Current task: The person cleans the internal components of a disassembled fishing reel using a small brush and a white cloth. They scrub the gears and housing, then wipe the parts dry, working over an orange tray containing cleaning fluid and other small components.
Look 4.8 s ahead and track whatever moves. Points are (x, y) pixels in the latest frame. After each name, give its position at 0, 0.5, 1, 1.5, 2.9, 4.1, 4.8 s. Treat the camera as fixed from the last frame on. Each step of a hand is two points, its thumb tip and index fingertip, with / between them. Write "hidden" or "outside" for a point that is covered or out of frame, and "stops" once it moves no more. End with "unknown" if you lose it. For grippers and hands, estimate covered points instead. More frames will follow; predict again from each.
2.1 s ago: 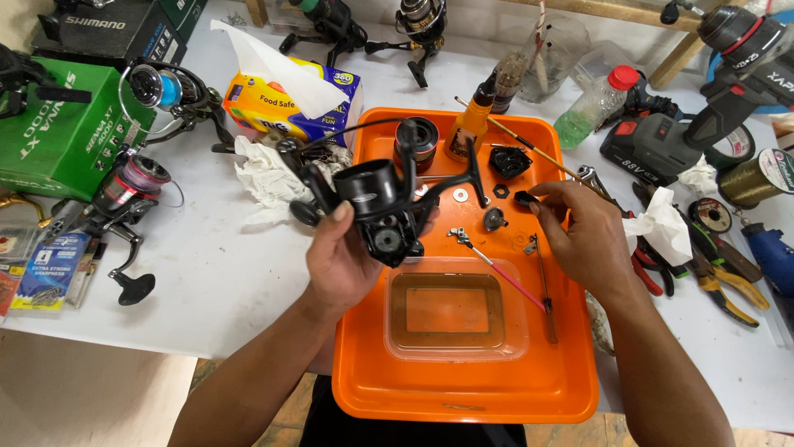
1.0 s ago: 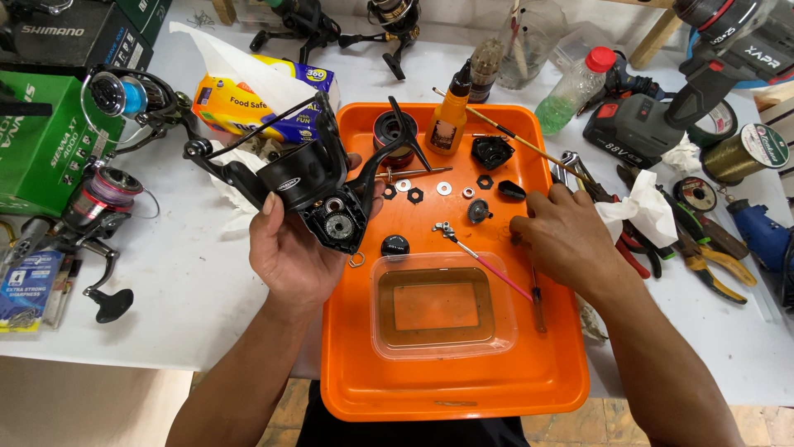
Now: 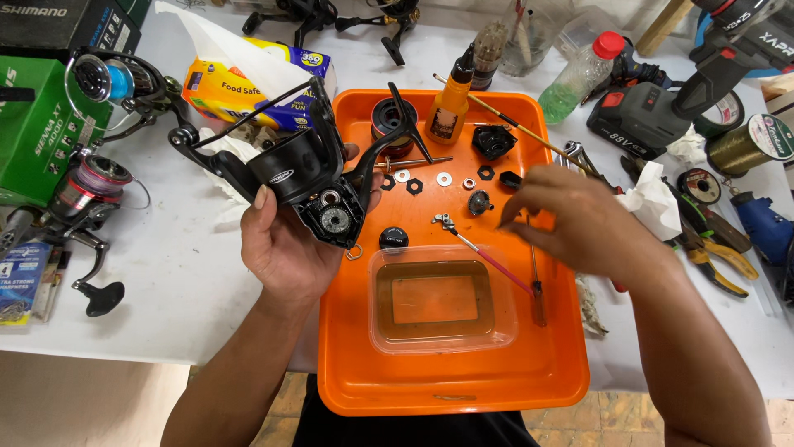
black spinning reel body: (313, 184) (311, 185) (313, 186) (313, 186) (290, 177) (301, 182) (308, 183)
left hand: (270, 193)/(320, 144) (268, 195)/(325, 146) (271, 195)/(327, 145) (272, 197)/(327, 148) (242, 193)/(304, 131) (259, 195)/(307, 140) (265, 194)/(313, 137)
right hand: (509, 234)/(509, 229) (470, 266)/(472, 277) (457, 283)/(441, 281) (458, 293)/(441, 291) (428, 293)/(439, 290) (454, 302)/(418, 299) (522, 256)/(521, 245)

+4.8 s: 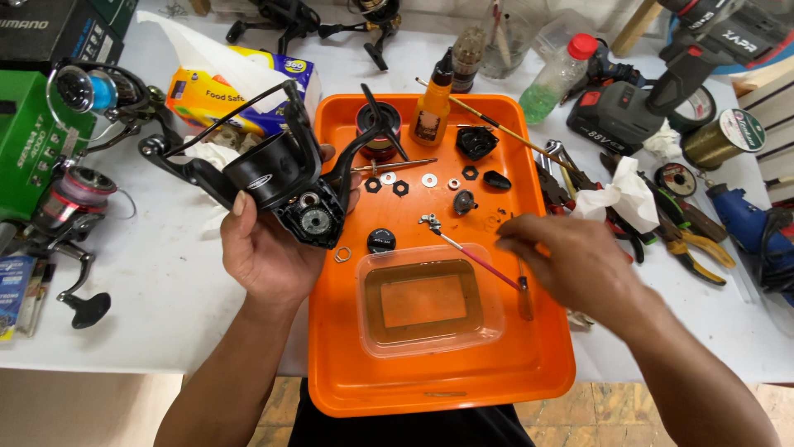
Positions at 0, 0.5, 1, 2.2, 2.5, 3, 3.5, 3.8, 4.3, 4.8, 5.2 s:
black spinning reel body: (290, 187) (389, 217) (336, 184) (372, 151) (368, 150) (320, 133) (332, 155) (351, 167) stops
white tissue: (622, 196) (601, 200) (468, 198) (365, 239) (368, 237) (463, 177) (481, 178) (487, 169) (482, 167) (501, 163) (501, 181)
left hand: (247, 199)/(294, 143) (367, 228)/(388, 189) (292, 194)/(347, 151) (333, 168)/(386, 137) (323, 174)/(369, 135) (280, 147)/(321, 114) (285, 166)/(328, 126) (300, 183)/(363, 135) (314, 176)/(357, 138) stops
right hand: (505, 252)/(503, 242) (605, 209)/(605, 207) (502, 189)/(504, 176) (396, 244)/(388, 224) (387, 239)/(370, 221) (472, 178)/(464, 158) (491, 179)/(487, 169) (489, 179)/(491, 178) (493, 176)/(486, 167) (489, 170)/(494, 168) (481, 178)/(485, 154)

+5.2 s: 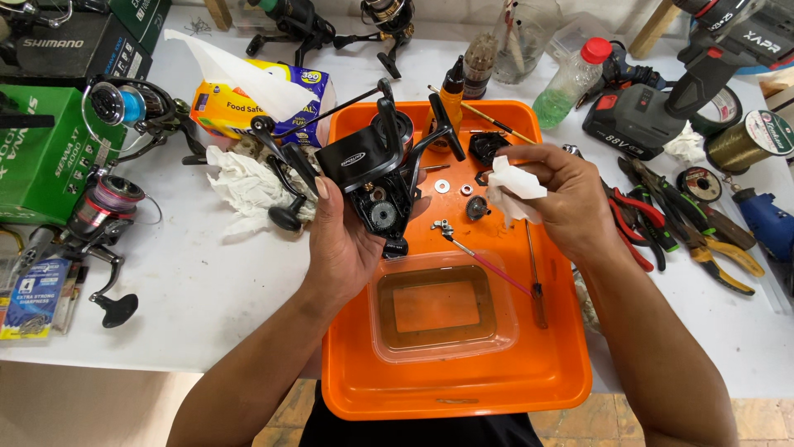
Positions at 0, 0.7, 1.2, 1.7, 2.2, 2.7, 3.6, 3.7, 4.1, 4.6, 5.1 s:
black spinning reel body: (368, 176) (366, 175) (366, 175) (370, 180) (372, 191) (373, 192) (375, 188) (375, 186) (375, 177) (367, 177) (369, 184)
white tissue: (514, 189) (522, 187) (527, 185) (529, 183) (534, 174) (533, 178) (498, 216) (493, 223) (410, 217) (422, 225) (443, 218)
left hand: (326, 184)/(368, 144) (322, 183)/(365, 143) (322, 181)/(360, 139) (327, 184)/(372, 146) (330, 196)/(382, 158) (330, 199)/(389, 160) (336, 195)/(386, 156) (341, 194)/(386, 153) (407, 220)/(375, 158) (403, 206)/(373, 156) (401, 211)/(371, 164)
right hand: (494, 186)/(498, 162) (514, 179)/(522, 167) (522, 174)/(530, 163) (518, 173)/(522, 165) (531, 164)/(524, 164) (528, 167)/(535, 166) (515, 207)/(510, 195) (508, 214)/(504, 201) (433, 197)/(414, 197) (440, 212)/(426, 207) (445, 207)/(438, 192)

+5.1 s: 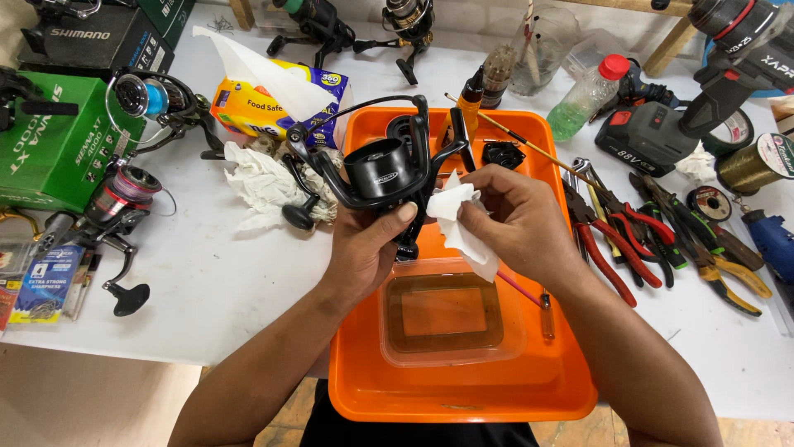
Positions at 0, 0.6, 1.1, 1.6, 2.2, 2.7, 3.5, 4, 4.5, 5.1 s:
black spinning reel body: (388, 185) (390, 186) (390, 187) (398, 190) (388, 182) (392, 192) (395, 193) (395, 192) (399, 199) (402, 200)
white tissue: (459, 222) (454, 224) (447, 234) (454, 252) (568, 194) (644, 216) (645, 214) (639, 220) (651, 219) (642, 226)
small silver metal slider: hidden hidden hidden hidden hidden hidden hidden (676, 201) (693, 197) (598, 211)
left hand: (418, 214)/(391, 166) (427, 215)/(404, 169) (436, 218)/(410, 170) (439, 221)/(382, 148) (419, 213)/(380, 147) (385, 210)/(396, 147) (387, 208)/(403, 153) (385, 207)/(404, 156) (390, 215)/(426, 186) (395, 214)/(427, 184)
right hand: (461, 212)/(455, 197) (455, 218)/(449, 204) (458, 226)/(444, 211) (447, 225)/(436, 216) (587, 181)/(594, 166) (671, 213)/(665, 207) (690, 205)/(699, 214) (682, 219)/(687, 212) (698, 204)/(706, 204) (691, 201)/(687, 197)

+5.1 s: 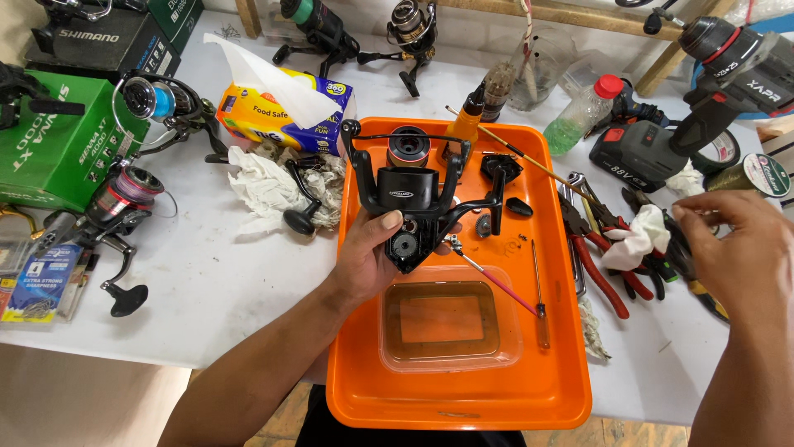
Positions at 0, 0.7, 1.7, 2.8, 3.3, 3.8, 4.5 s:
white tissue: (636, 238) (672, 283) stops
small silver metal slider: (595, 223) (453, 239) (442, 235) (434, 234) stops
left hand: (400, 221)/(432, 193) (419, 243)/(433, 212) (433, 247)/(429, 205) (440, 248)/(431, 209) (448, 244)/(434, 197) (426, 237)/(432, 198) (426, 246)/(431, 191)
right hand: (682, 216)/(679, 212) (466, 238)/(456, 242) (452, 235)/(448, 237) (446, 235)/(444, 239) (461, 229)/(487, 204) (449, 239)/(484, 152) (454, 239)/(482, 153)

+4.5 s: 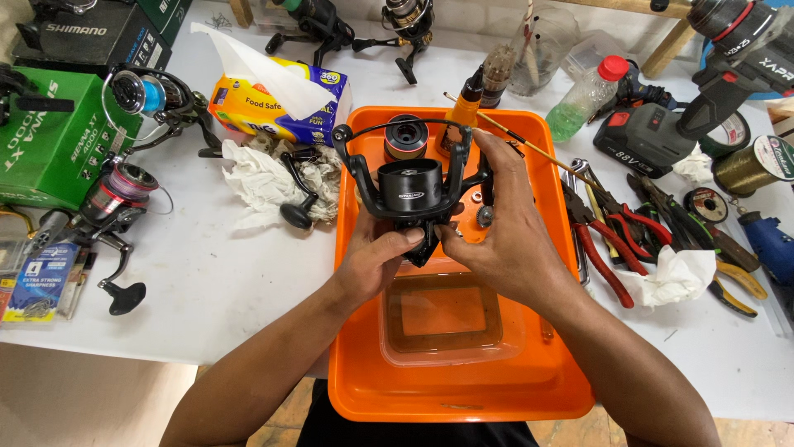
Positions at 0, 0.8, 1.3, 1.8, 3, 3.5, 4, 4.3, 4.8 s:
black spinning reel body: (412, 201) (405, 201) (404, 201) (397, 201) (389, 200) (391, 201) (393, 198) (402, 199) (412, 202)
small silver metal slider: (429, 232) hidden hidden (414, 228) (413, 226) (415, 229) (417, 226) (422, 224) hidden
tiny dark screw: hidden hidden hidden hidden (526, 224) (523, 221) (520, 207) (464, 229) (428, 224)
left hand: (421, 239)/(426, 182) (433, 233)/(424, 179) (394, 214)/(427, 181) (381, 212)/(409, 158) (348, 186)/(419, 174) (347, 187)/(421, 177) (355, 189)/(422, 173) (370, 193)/(425, 175) (396, 214)/(414, 183)
right hand: (450, 231)/(477, 141) (443, 227)/(478, 139) (443, 226)/(476, 137) (491, 201)/(500, 171) (543, 233)/(534, 217) (524, 230)/(528, 221) (524, 214)/(530, 210) (473, 233)/(470, 227) (436, 224)/(436, 223)

